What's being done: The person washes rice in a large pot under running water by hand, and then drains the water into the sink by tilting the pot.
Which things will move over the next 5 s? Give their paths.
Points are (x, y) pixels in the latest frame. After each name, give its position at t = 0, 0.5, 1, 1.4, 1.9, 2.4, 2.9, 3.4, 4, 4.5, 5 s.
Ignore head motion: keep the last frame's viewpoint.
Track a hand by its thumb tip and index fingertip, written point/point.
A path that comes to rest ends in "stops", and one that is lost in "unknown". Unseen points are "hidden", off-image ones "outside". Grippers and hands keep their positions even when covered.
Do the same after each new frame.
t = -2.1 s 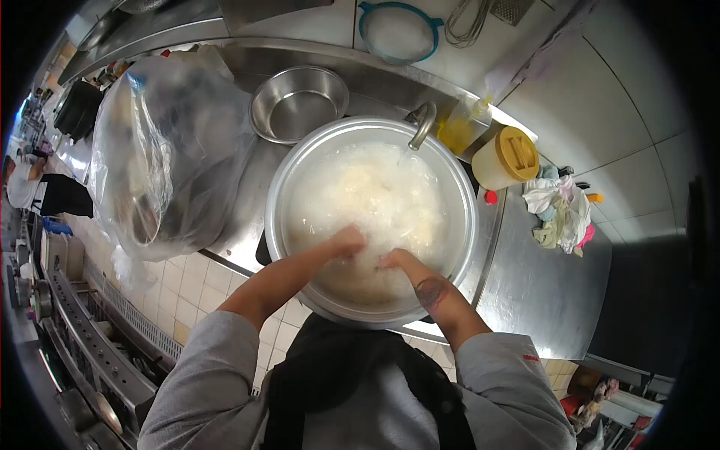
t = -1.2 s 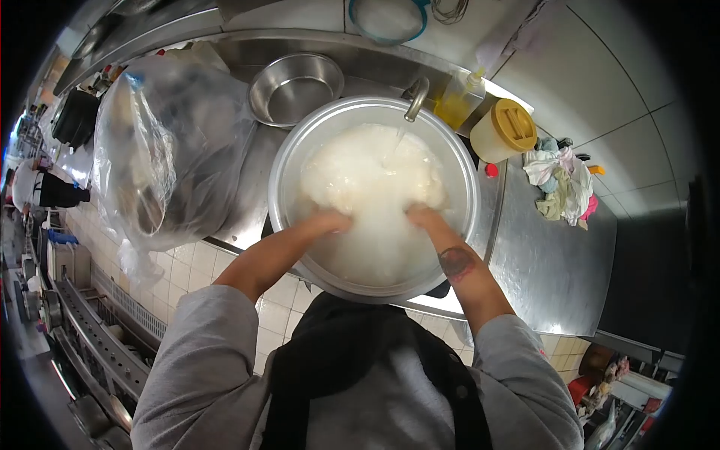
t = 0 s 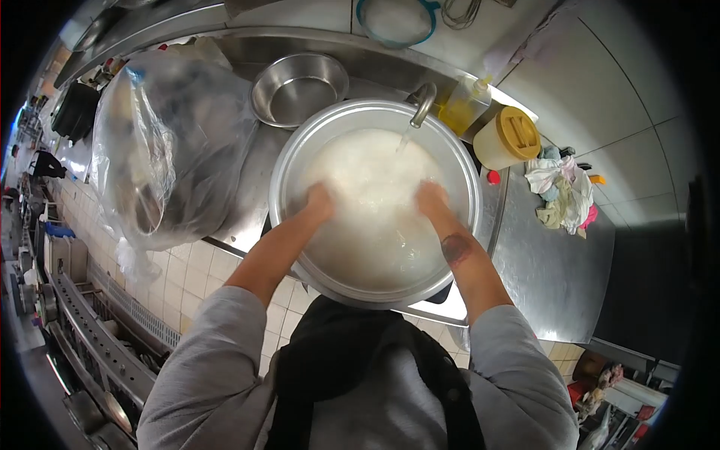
left hand: (331, 206)/(328, 193) (358, 249)/(357, 246) (365, 200)/(367, 190) (332, 186)/(328, 182) (356, 240)/(358, 241) (366, 226)/(367, 222) (335, 198)/(331, 196) (362, 239)/(362, 238) (371, 208)/(371, 205) (334, 199)/(331, 193) (356, 245)/(356, 245)
right hand: (419, 196)/(422, 188) (392, 246)/(387, 239) (373, 196)/(376, 194) (411, 188)/(414, 180) (403, 243)/(401, 242) (374, 244)/(367, 238) (405, 188)/(407, 178) (404, 241)/(405, 238) (387, 214)/(389, 211) (415, 194)/(420, 188) (388, 246)/(387, 243)

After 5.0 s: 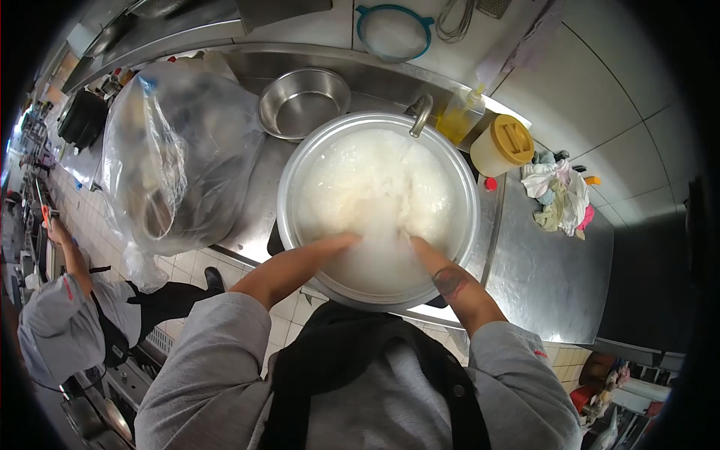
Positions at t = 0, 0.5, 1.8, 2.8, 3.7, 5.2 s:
large metal pot: (378, 210) (378, 210) (378, 210) (378, 210) (378, 207) (338, 215)
left hand: (359, 252)/(359, 253) (372, 205)/(374, 202) (364, 230)/(366, 217) (410, 163)/(404, 165) (299, 217)/(295, 194) (255, 227)/(248, 228)
right hand: (390, 253)/(390, 250) (384, 223)/(382, 218) (383, 228)/(384, 227) (435, 120)/(435, 120) (412, 120)/(404, 130) (439, 190)/(441, 190)

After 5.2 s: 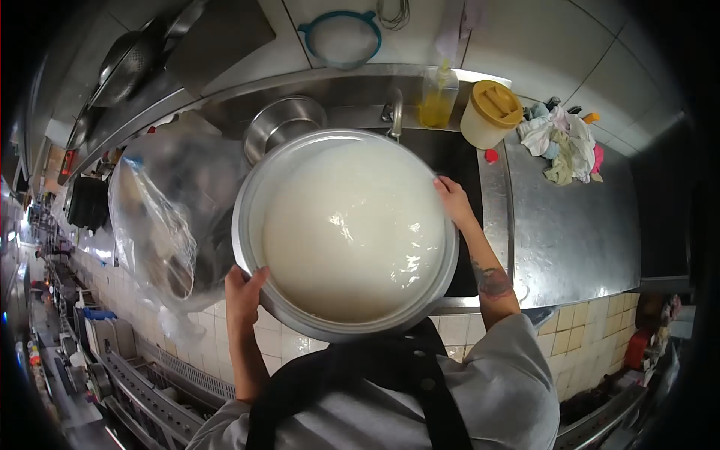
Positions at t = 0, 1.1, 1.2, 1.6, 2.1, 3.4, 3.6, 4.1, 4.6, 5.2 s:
large metal pot: (345, 234) (353, 233) (353, 233) (355, 229) (359, 225) (367, 218) (368, 216) (372, 213) stops
white rice: hidden (336, 250) (335, 250) (334, 245) (347, 238) (360, 226) (363, 224) (372, 219) (375, 218) (376, 216)
left hand: (264, 269)/(259, 270) (282, 256)/(272, 258) (283, 256)/(273, 258) (288, 250)/(277, 252) (297, 241)/(286, 243) (320, 218)/(307, 215) (320, 215)/(309, 212) (333, 206)/(322, 204) (337, 202)/(325, 200) (341, 200)/(328, 201)
right hand: (437, 180)/(440, 179) (430, 179)/(426, 165) stops

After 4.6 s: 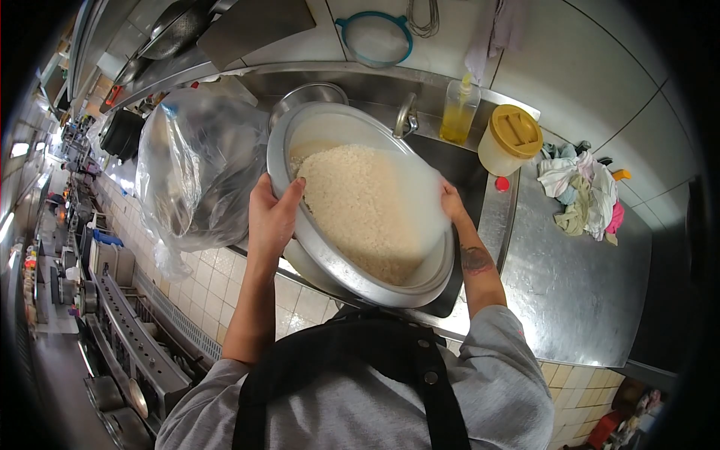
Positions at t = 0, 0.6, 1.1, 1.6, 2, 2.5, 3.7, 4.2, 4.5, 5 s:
white rice: (357, 209) (360, 208) (363, 207) (365, 207) (366, 208) (368, 207) (370, 205) stops
left hand: (299, 179)/(295, 177) (302, 178)/(297, 178) (305, 176)/(300, 177) (307, 175)/(303, 175) (309, 173)/(305, 174) (312, 171)/(307, 174) (318, 169)/(314, 169) (318, 169)/(313, 167) (318, 170)/(314, 170) (324, 167)/(321, 166)

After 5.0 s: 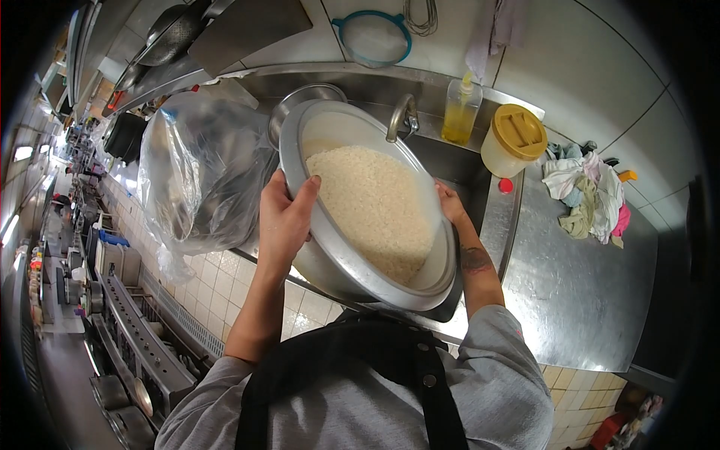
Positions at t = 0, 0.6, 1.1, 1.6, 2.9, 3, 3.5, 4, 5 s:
large metal pot: (368, 205) (338, 223) (335, 223) (339, 222) (357, 226) (366, 228) (384, 218) stops
curved metal faucet: (399, 115) (399, 115) (414, 115) (423, 116) (384, 115) stops
white rice: (371, 209) (348, 223) (344, 219) (350, 217) (361, 231) (369, 234) (378, 223) (376, 221) (373, 214)
left hand: (315, 178)/(312, 175) (251, 239)/(247, 234) (246, 249)/(243, 238) (250, 245)/(247, 234) (267, 250)/(259, 246) (277, 254)/(271, 251) (301, 242)/(292, 238) (340, 216)/(331, 187) (362, 192)/(365, 192)
right hand: (435, 184)/(430, 181) (434, 164)/(425, 167) (422, 129)/(410, 140) (411, 140)/(415, 138) (451, 206)/(455, 198) (459, 206)/(466, 198) (469, 208)/(483, 196) (410, 182)/(407, 161) (370, 193)/(376, 182)

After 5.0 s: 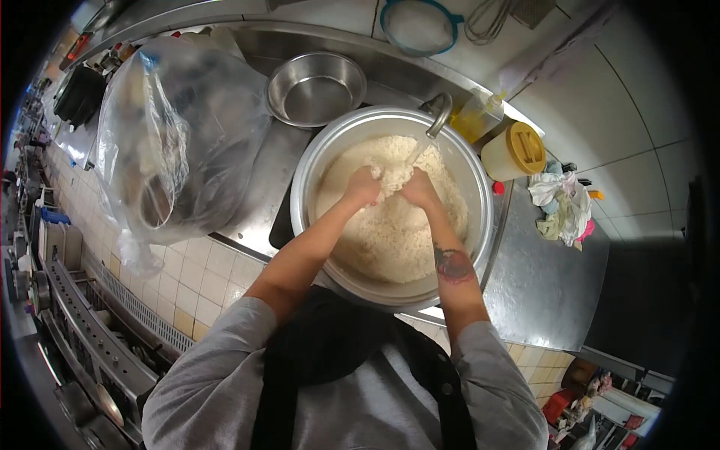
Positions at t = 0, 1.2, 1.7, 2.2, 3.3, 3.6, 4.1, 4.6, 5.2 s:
white rice: (390, 205) (388, 208) (390, 211) (389, 220) (394, 202) (392, 204) (390, 213) (389, 206) (388, 207)
left hand: (381, 181)/(381, 180) (388, 187)/(386, 185) (369, 204)/(354, 199) (396, 214)/(397, 220) (391, 179)/(395, 183) (389, 178)/(395, 179) (338, 182)/(335, 179) (368, 223)/(364, 228) (380, 186)/(378, 177)
right hand: (392, 184)/(396, 172) (388, 197)/(400, 191) (415, 231)/(433, 230) (396, 223)/(391, 222) (394, 194)/(409, 182) (396, 182)/(406, 179) (448, 190)/(449, 191) (390, 237)/(384, 251) (391, 195)/(405, 192)

